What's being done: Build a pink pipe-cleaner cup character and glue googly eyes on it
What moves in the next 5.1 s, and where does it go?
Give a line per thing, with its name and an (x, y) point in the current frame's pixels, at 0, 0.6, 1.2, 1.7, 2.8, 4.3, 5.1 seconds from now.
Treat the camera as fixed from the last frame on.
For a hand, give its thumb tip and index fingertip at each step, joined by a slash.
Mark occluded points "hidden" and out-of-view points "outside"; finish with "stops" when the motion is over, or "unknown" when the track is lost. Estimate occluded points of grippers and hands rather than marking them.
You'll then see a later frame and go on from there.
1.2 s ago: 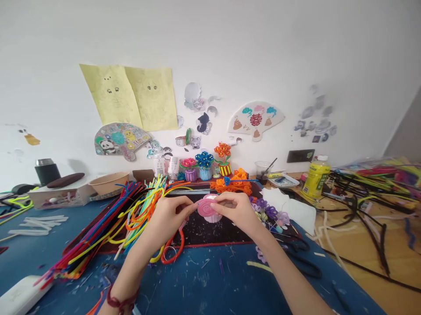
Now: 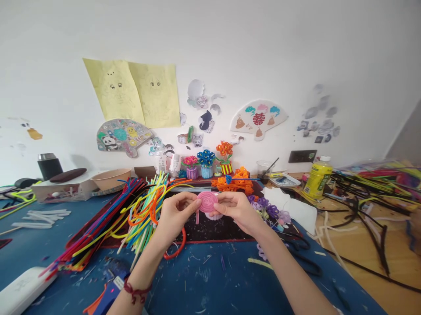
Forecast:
right hand: (214, 209)/(211, 205) (212, 206)/(212, 206) (212, 206)/(213, 203) (213, 205)/(215, 202) (211, 209)/(213, 207) (213, 202)/(210, 200) (217, 198)/(221, 202)

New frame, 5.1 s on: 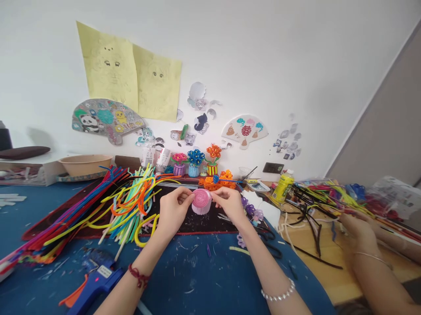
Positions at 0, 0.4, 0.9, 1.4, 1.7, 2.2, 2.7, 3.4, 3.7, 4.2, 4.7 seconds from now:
right hand: (210, 193)/(212, 198) (212, 191)/(212, 197) (211, 191)/(209, 200) (209, 193)/(213, 200) (211, 191)/(215, 205) (207, 198)/(209, 202) (210, 194)/(217, 211) (207, 198)/(202, 195) (209, 198)/(204, 198) (208, 198)/(206, 203) (209, 192)/(207, 189)

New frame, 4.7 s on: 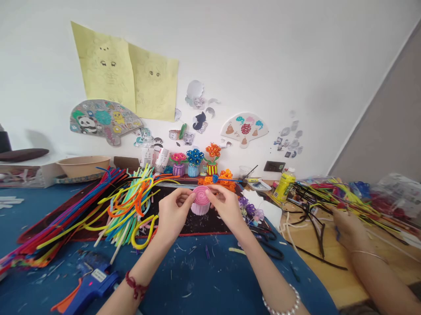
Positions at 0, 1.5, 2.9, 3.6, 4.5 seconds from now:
pink pipe-cleaner spiral disc: (201, 195) (203, 204) (201, 205) (203, 202) (201, 199)
left hand: (196, 193)/(195, 197) (199, 200)/(198, 205) (197, 203)/(201, 204) (197, 200)/(198, 204) (194, 195)/(195, 199)
right hand: (206, 192)/(205, 189) (205, 198)/(204, 198) (201, 206)/(202, 205) (205, 200)/(206, 201) (201, 202)/(203, 203)

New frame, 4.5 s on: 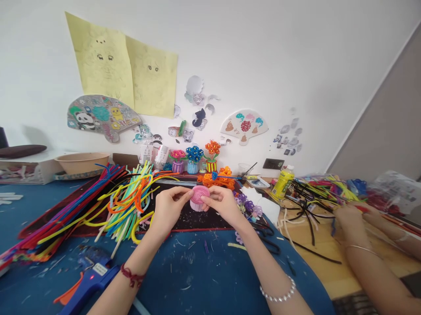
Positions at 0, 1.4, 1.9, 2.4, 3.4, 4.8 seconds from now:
pink pipe-cleaner spiral disc: (200, 196) (193, 205) (188, 212) (182, 222) (186, 221) (185, 220)
blue hot glue gun: (97, 273) hidden hidden (129, 274) (133, 271) hidden
right hand: (200, 198)/(202, 199) (198, 204)/(201, 203) (194, 209)/(198, 211) (186, 223)/(185, 222) (185, 221)/(186, 222) (188, 218)/(188, 221)

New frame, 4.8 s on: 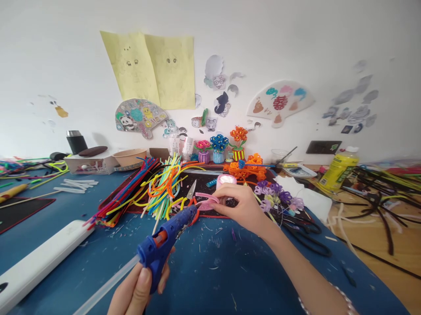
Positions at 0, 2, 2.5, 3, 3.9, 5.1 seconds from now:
pink pipe-cleaner spiral disc: (207, 205) (210, 203) (209, 222) (215, 217) (213, 210) (211, 204)
right hand: (209, 203)/(210, 206) (214, 201)/(216, 199) (209, 220)/(212, 217) (214, 214)/(216, 211) (214, 206)/(215, 204) (215, 201)/(217, 201)

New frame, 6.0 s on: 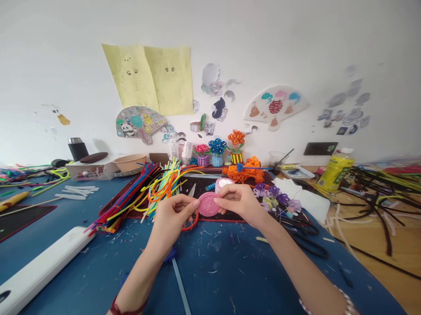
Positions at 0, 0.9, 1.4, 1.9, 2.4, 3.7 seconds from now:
pink pipe-cleaner spiral disc: (209, 205) (225, 183) (228, 189) (229, 190) (229, 188) (222, 191)
left hand: (204, 202)/(200, 208) (215, 187)/(217, 188) (216, 197)/(219, 200) (220, 198)/(218, 202) (216, 196)/(219, 199) (213, 190)/(213, 196)
right hand: (212, 203)/(218, 203) (229, 183)/(230, 182) (236, 186)/(235, 187) (238, 186)/(236, 187) (237, 185)/(235, 185) (219, 190)/(218, 192)

